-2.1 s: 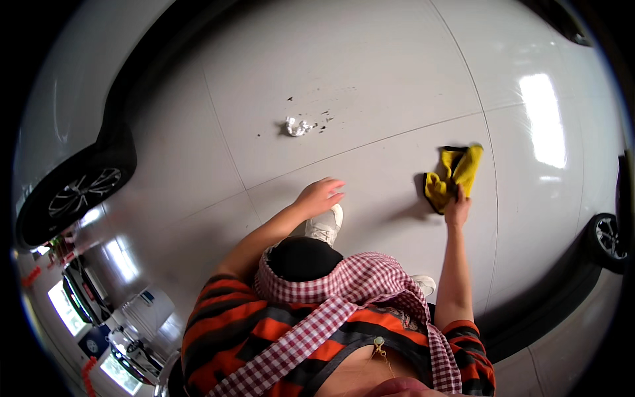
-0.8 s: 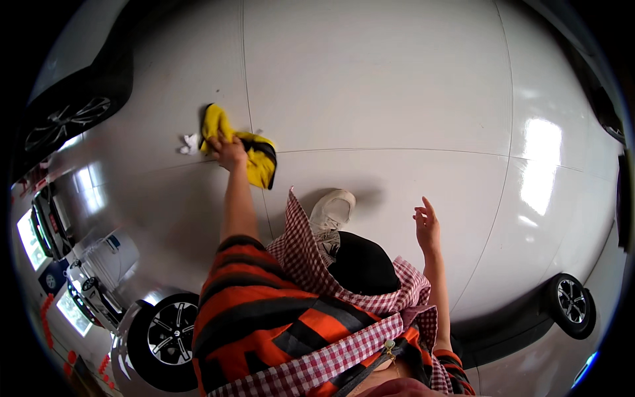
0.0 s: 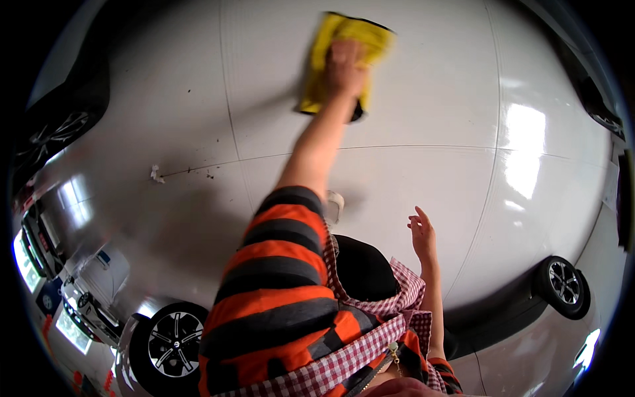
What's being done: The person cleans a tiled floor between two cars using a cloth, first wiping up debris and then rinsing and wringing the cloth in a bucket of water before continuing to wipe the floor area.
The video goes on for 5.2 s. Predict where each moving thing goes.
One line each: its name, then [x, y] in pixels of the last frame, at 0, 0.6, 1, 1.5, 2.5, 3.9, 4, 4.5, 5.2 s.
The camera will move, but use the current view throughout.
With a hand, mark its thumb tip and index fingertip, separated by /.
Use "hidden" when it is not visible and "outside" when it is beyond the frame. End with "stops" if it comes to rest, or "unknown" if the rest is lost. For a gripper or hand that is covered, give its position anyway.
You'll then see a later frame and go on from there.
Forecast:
yellow cloth with black trim: [343, 62] [278, 103] [267, 117] [385, 149] [223, 100] [436, 117] [461, 121] outside [392, 134]
left hand: [363, 67]/[362, 48] [290, 119]/[284, 112] [289, 125]/[281, 108] [382, 173]/[395, 162] [208, 73]/[199, 77] [430, 150]/[447, 144] [454, 153]/[470, 148] outside [391, 130]/[388, 116]
right hand: [415, 222]/[419, 210] [398, 223]/[398, 213] [415, 218]/[416, 209] [400, 224]/[402, 215] [398, 224]/[398, 215] [422, 183]/[444, 172] [415, 182]/[441, 175] unknown

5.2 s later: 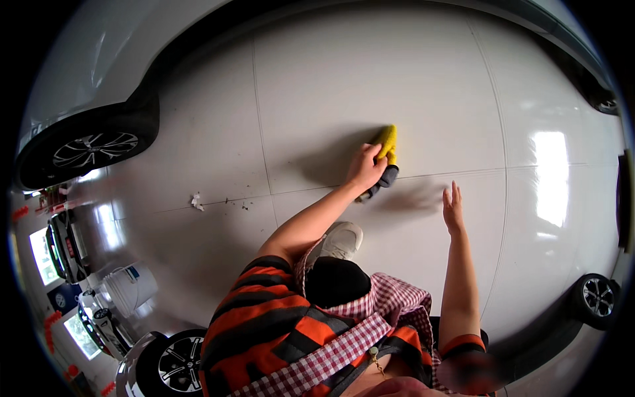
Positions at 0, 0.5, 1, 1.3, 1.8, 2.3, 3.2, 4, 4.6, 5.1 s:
yellow cloth with black trim: [384, 161] [377, 137] [439, 139] [466, 85] [262, 49] [396, 61] [400, 141] [480, 182] [316, 206] [426, 211]
left hand: [382, 157]/[379, 147] [382, 130]/[381, 111] [441, 167]/[454, 152] [474, 110]/[480, 97] [296, 39]/[280, 38] [411, 78]/[408, 63] [409, 159]/[403, 143] [285, 208]/[285, 206] [300, 254]/[304, 259] [256, 219]/[264, 211]
right hand: [442, 193]/[452, 183] [424, 221]/[439, 202] [423, 228]/[444, 215] [423, 230]/[440, 220] [411, 233]/[421, 226] [412, 243]/[419, 237] [439, 184]/[447, 173] [475, 194]/[478, 170] [313, 227]/[308, 211] [413, 222]/[420, 206]

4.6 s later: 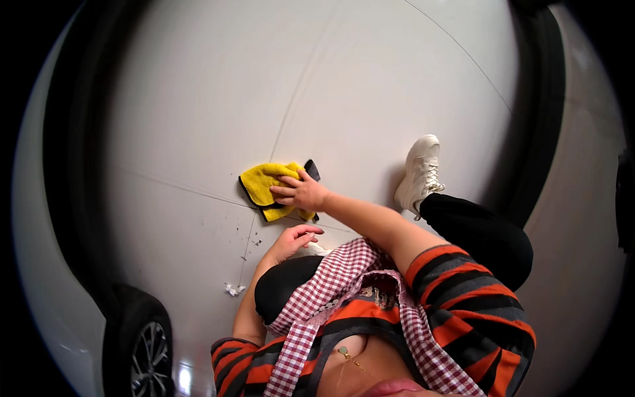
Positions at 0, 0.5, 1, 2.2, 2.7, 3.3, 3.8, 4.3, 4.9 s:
yellow cloth with black trim: [278, 190] [352, 81] [440, 192] [447, 175] [424, 135] [301, 172] [280, 200] [404, 221] [412, 179]
left hand: [314, 238]/[321, 234] [258, 262]/[255, 248] [310, 274]/[304, 255] [323, 238]/[317, 218] [288, 251]/[279, 238] [336, 266]/[324, 252] [301, 297]/[296, 279] [289, 306]/[288, 291] [273, 296]/[265, 282]
right hand: [296, 204]/[278, 200] [354, 101]/[342, 84] [433, 188]/[443, 184] [435, 181]/[447, 173] [414, 136]/[423, 127] [310, 166]/[299, 156] [286, 199]/[281, 186] [407, 224]/[410, 219] [403, 178]/[413, 170]

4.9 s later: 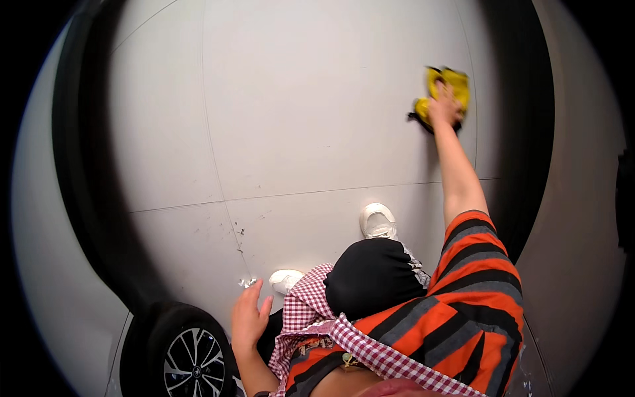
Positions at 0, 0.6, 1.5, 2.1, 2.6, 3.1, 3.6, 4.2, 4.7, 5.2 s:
yellow cloth with black trim: [442, 97] [303, 160] [307, 163] [315, 174] [462, 175] [357, 102] [485, 223] [362, 134] [459, 122] [260, 163]
left hand: [269, 301]/[258, 284] [274, 294]/[262, 275] [281, 288]/[269, 266] [278, 286]/[268, 263] [272, 282]/[262, 260] [264, 275]/[256, 254] [255, 268]/[249, 251] [267, 262]/[259, 244] [277, 282]/[267, 263] [282, 302]/[267, 290]
right hand: [429, 102]/[437, 86] [319, 155]/[304, 138] [322, 159]/[312, 145] [321, 170]/[327, 167] [470, 168]/[472, 167] [364, 113]/[356, 91] [491, 222]/[491, 225] [365, 154]/[360, 135] [453, 116]/[458, 111] [276, 161]/[262, 152]

